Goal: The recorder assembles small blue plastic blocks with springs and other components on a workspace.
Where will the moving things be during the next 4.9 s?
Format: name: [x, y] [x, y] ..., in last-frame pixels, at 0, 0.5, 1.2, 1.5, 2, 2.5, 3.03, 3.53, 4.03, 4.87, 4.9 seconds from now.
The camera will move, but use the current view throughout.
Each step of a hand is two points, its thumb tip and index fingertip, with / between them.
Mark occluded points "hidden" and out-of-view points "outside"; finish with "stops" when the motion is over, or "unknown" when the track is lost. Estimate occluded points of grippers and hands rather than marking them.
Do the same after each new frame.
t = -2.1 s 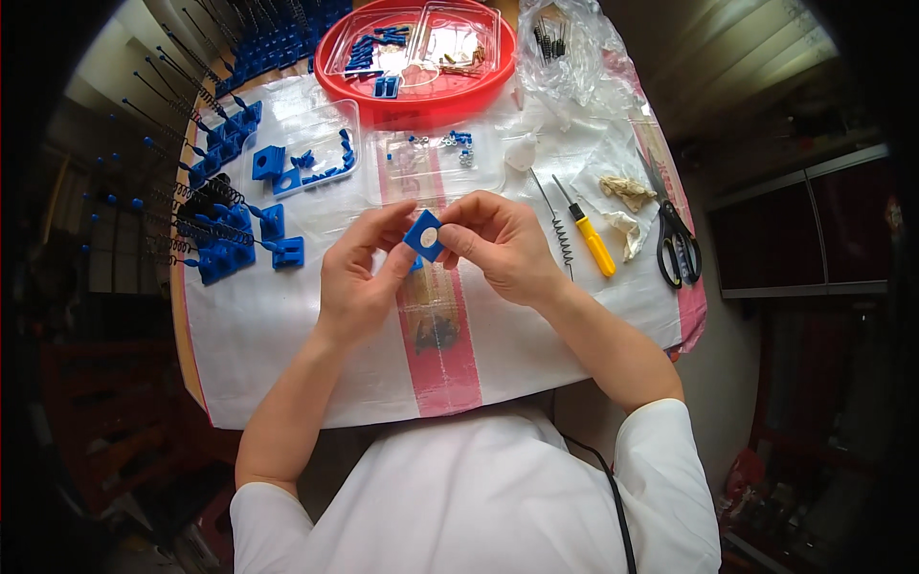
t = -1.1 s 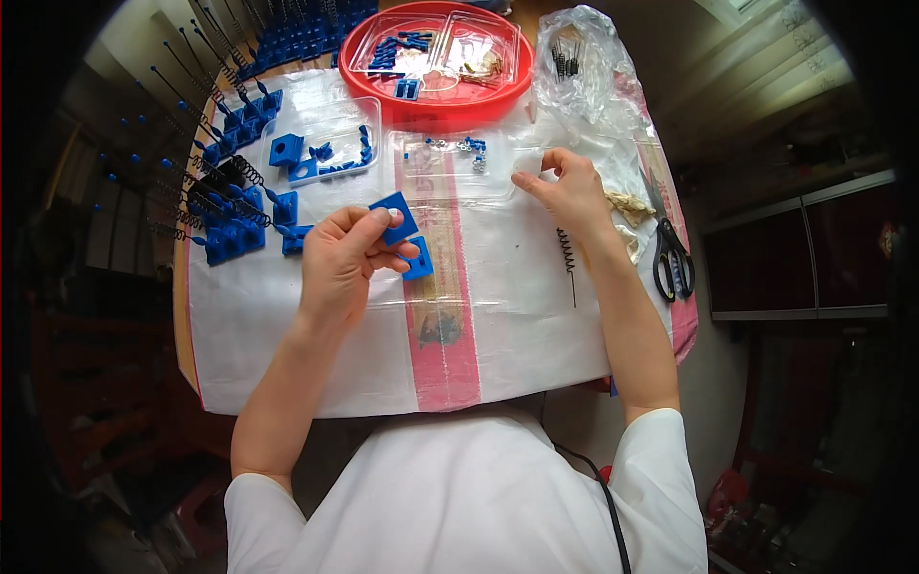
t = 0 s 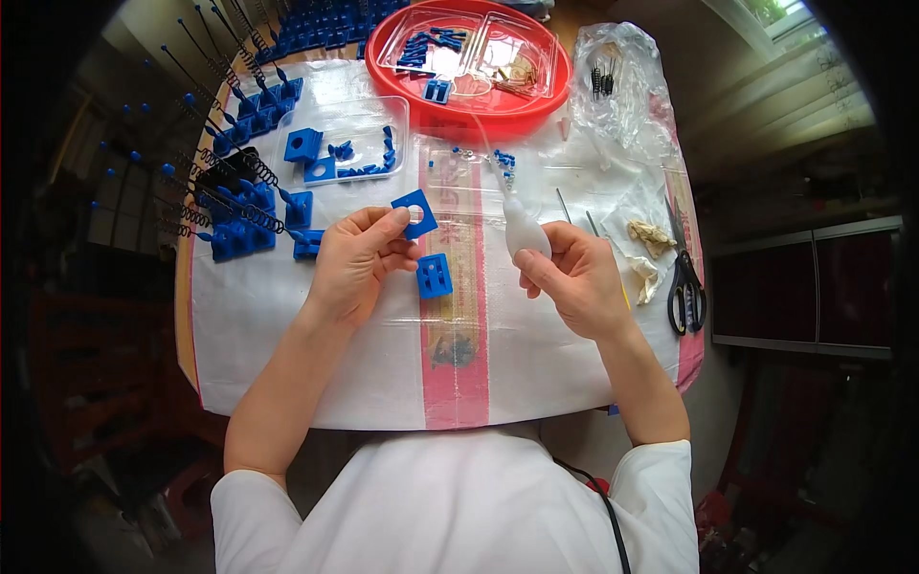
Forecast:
white glue bottle: [524, 235] [518, 253] [533, 272] stops
right hand: [521, 256]/[518, 249] [518, 274]/[512, 268] [539, 280]/[541, 289] stops

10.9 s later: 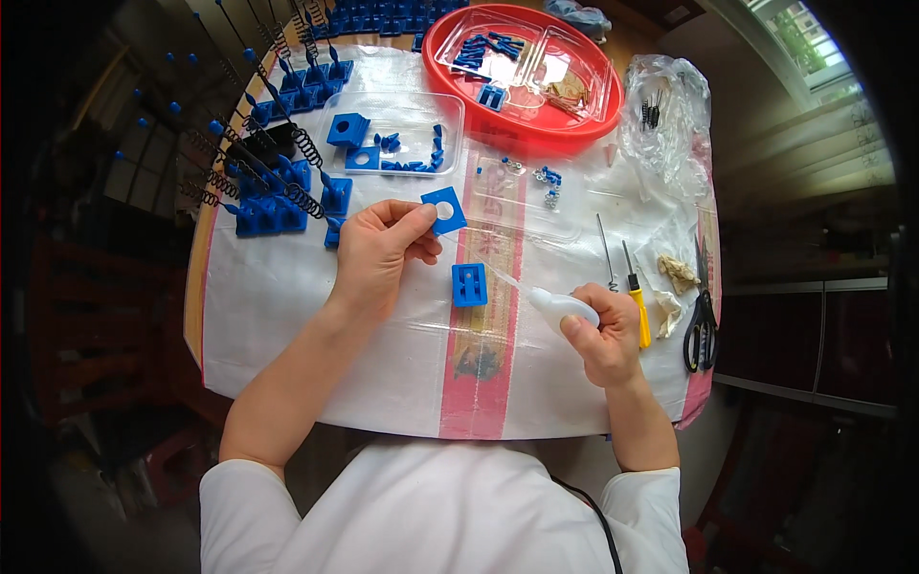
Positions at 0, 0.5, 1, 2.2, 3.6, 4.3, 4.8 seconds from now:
white glue bottle: [564, 309] [564, 309] hidden [578, 287] [636, 215] [647, 211] [688, 364]

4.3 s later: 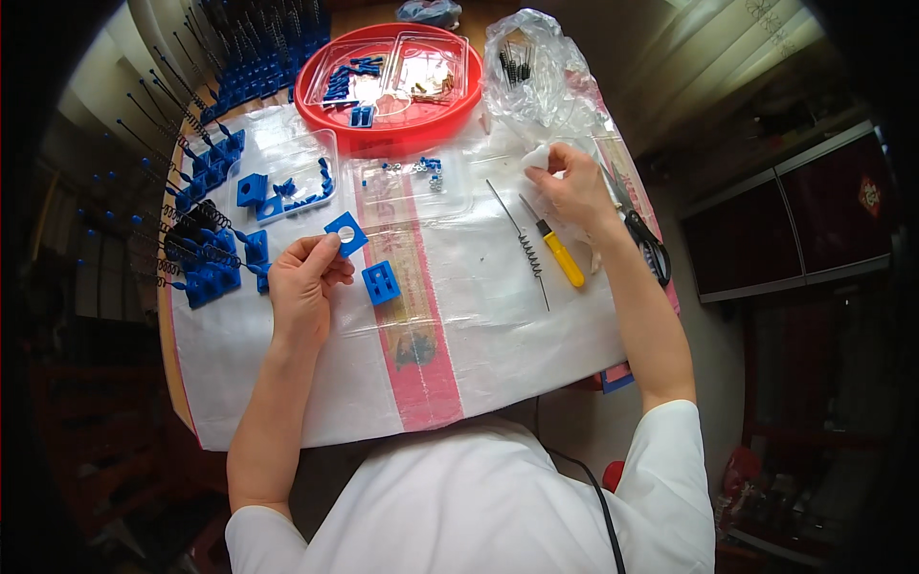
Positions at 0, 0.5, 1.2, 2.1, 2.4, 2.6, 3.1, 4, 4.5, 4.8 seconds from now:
blue plate with round hole: [346, 234] [343, 235] [342, 234] [342, 232] [342, 234] [344, 233] [347, 235] [361, 239] [375, 248] [374, 250]
white glue bottle: [536, 159] [631, 284] [653, 338] [620, 337] [575, 251] [535, 169] [518, 163] [510, 163] stops
left hand: [332, 235]/[335, 239] [329, 235]/[333, 240] [326, 235]/[330, 241] [326, 234]/[331, 238] [327, 234]/[332, 239] [331, 235]/[336, 239] [332, 236]/[336, 241] [347, 240]/[351, 244] [357, 247]/[363, 254] [358, 249]/[366, 255]
right hand: [533, 172]/[542, 165] [630, 293]/[629, 292] [652, 349]/[646, 341] [626, 350]/[611, 337] [575, 268]/[564, 246] [531, 185]/[531, 172] [524, 176]/[529, 164] [415, 224]/[420, 228] [394, 228]/[382, 238] [391, 230]/[374, 247]

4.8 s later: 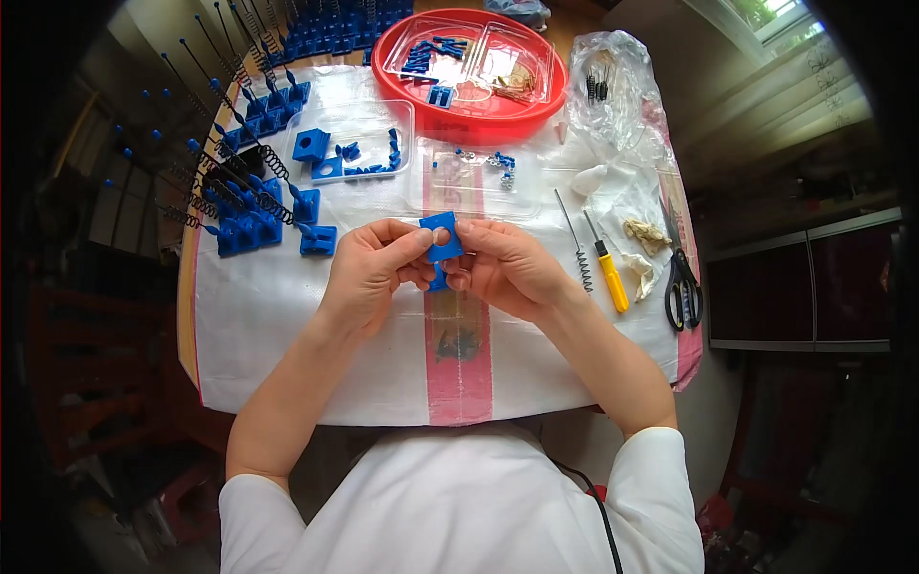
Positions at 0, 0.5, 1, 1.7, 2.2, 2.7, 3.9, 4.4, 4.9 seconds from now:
blue plate with round hole: [441, 235] [454, 237] [499, 209] [506, 214] [496, 221] [497, 225] [480, 241] [476, 242] [466, 241]
blue slotted block: [438, 277] [438, 277] [438, 277] [440, 248] [450, 253] [448, 243] stops
left hand: [424, 231]/[430, 238] [419, 230]/[424, 238] [411, 261]/[415, 233] [436, 269]/[440, 227] [444, 274]/[453, 230] [447, 257]/[450, 220] [429, 237]/[457, 222] stops
right hand: [464, 219]/[442, 233] [483, 217]/[451, 227] [529, 197]/[499, 206] [535, 203]/[508, 212] [525, 209]/[497, 217] [523, 214]/[498, 217] [484, 265]/[490, 251] [484, 264]/[488, 250] [475, 263]/[475, 236]

